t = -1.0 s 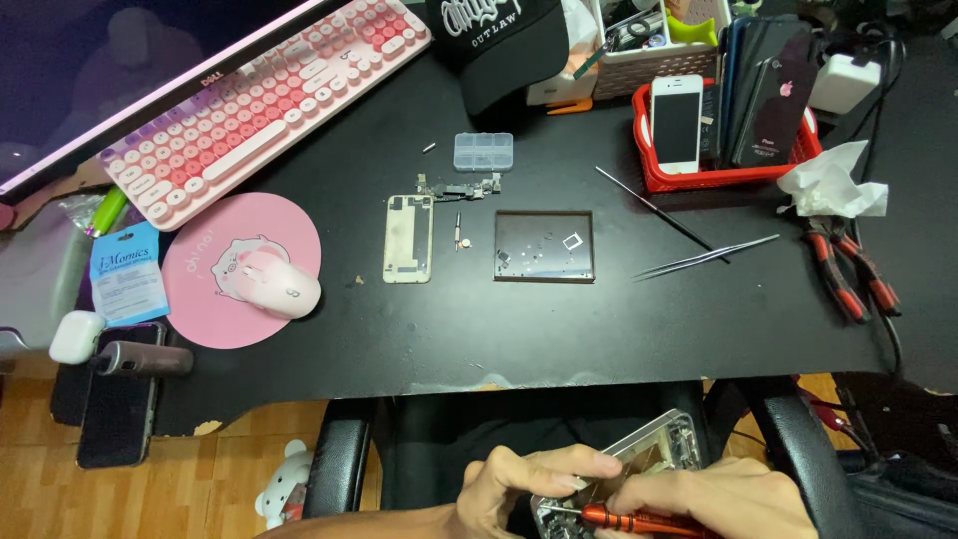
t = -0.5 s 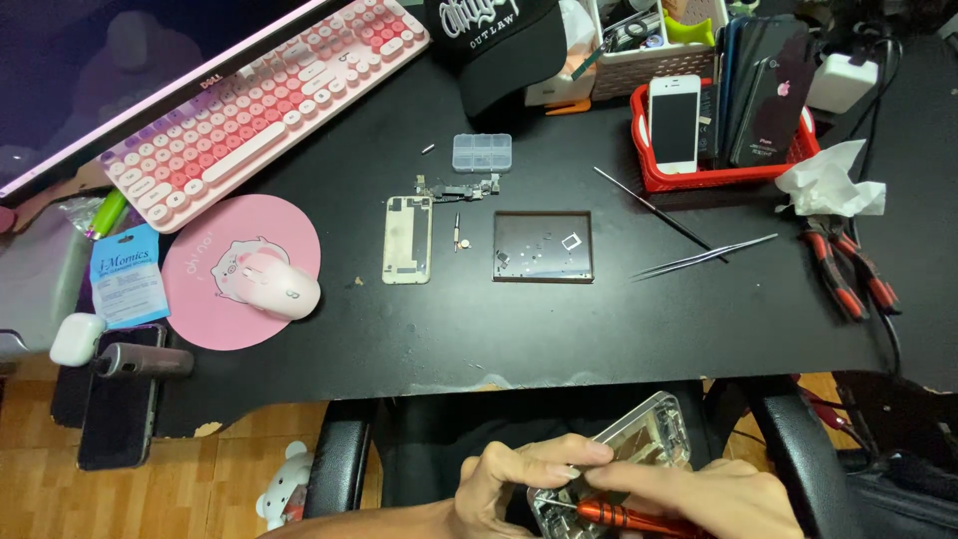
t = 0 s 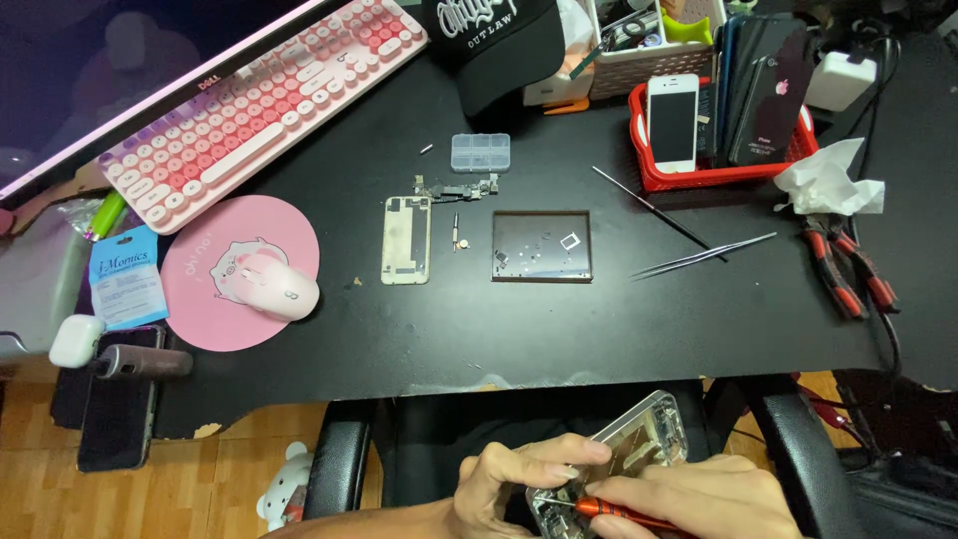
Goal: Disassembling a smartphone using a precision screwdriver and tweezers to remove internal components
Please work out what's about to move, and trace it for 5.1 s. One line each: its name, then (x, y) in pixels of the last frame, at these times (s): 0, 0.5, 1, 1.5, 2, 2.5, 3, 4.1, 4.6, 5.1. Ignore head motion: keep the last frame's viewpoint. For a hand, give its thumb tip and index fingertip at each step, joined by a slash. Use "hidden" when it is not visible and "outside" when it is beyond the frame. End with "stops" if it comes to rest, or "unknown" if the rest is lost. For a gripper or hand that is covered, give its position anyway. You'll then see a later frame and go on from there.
orange precision screwdriver: (626, 517) (630, 511) (636, 513) (638, 518) (635, 516) (633, 512) (637, 514) (640, 505) (628, 477) (624, 463)
left hand: outside/(556, 473) outside/(561, 472) outside/(568, 476) outside/(568, 477) outside/(572, 473) outside/(567, 467) outside/(574, 474) outside/(575, 461) outside/(568, 439) (595, 537)/(565, 421)
right hand: (594, 522)/(577, 487) (595, 519)/(583, 487) (613, 535)/(595, 499) outside/(599, 512) (601, 515)/(592, 497) (596, 530)/(583, 486) (605, 538)/(604, 509) (596, 526)/(587, 481) (584, 482)/(587, 458) (577, 465)/(594, 454)

